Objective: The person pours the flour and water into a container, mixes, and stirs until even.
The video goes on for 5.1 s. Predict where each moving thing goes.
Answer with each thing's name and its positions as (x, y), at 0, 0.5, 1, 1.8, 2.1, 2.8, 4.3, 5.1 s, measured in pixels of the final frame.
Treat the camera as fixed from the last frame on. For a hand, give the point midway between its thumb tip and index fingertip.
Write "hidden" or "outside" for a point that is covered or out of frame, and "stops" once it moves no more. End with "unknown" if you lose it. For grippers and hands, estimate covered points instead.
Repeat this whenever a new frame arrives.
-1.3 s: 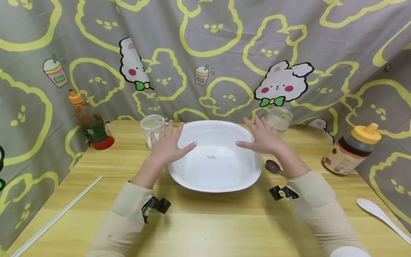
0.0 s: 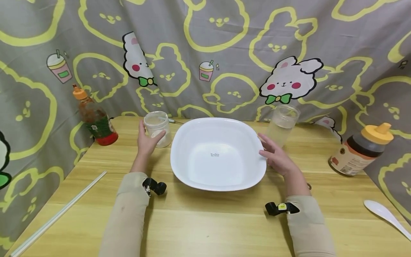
short clear jar of flour: (158, 129) (159, 128) (159, 129) (159, 121) (166, 116) (190, 114) (196, 121) (199, 119)
left hand: (152, 125) (156, 126) (157, 127) (157, 119) (164, 116) (186, 115) (198, 123) (202, 120)

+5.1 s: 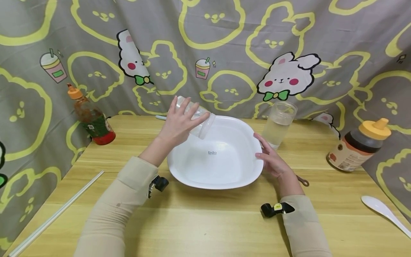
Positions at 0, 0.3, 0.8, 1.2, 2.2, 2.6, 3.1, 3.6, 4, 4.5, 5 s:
left hand: (198, 118) (199, 118) (202, 118) (204, 119) (203, 115) (202, 116) (201, 118) (198, 116) (198, 117) (197, 118) (189, 116)

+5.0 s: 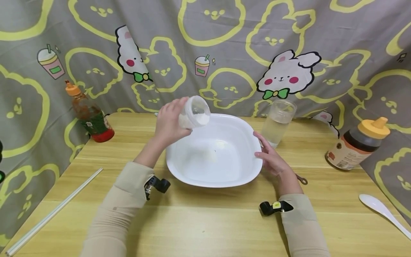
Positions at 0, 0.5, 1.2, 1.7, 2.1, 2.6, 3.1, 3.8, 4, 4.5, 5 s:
short clear jar of flour: (193, 114) (155, 107) (144, 125) stops
left hand: (189, 114) (152, 102) (141, 121) (143, 123) (141, 123) (145, 121) (170, 139) (172, 145) stops
right hand: (256, 143) (256, 142) (256, 143) (256, 143) (255, 142) (256, 142) (256, 142) (257, 142) (263, 140) (285, 127) (281, 119)

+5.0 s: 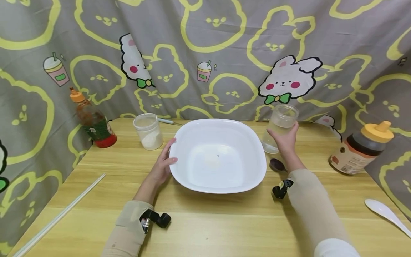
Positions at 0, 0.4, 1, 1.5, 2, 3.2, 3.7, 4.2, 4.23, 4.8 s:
tall clear water jar: (279, 129) (280, 129) (281, 129) (278, 129) (273, 128) (264, 127) (262, 127) stops
right hand: (283, 123) (282, 122) (284, 121) (281, 122) (272, 124) (259, 125) (257, 125) stops

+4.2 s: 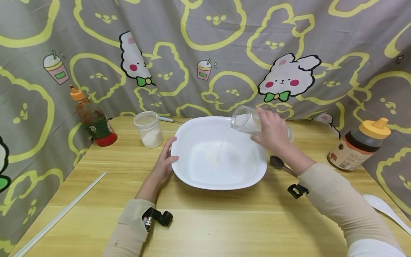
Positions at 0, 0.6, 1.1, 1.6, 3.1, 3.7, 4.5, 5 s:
tall clear water jar: (260, 124) (260, 125) (259, 125) (260, 125) (262, 126) (263, 124) (278, 122) (278, 125)
right hand: (255, 123) (255, 123) (253, 123) (254, 123) (255, 124) (259, 123) (281, 114) (280, 117)

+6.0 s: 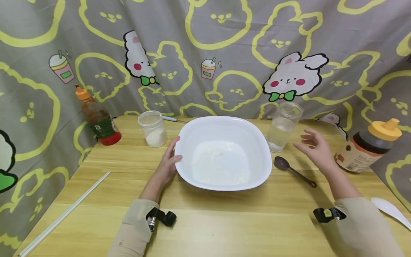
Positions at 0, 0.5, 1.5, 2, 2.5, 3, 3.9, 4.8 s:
dark brown long-handled spoon: (293, 171) (293, 171) (295, 172) (294, 171) (295, 171) (296, 170) (287, 142) (232, 146)
right hand: (303, 137) (319, 159) (309, 181) (309, 179) (311, 177) (315, 178) (306, 150) (246, 142)

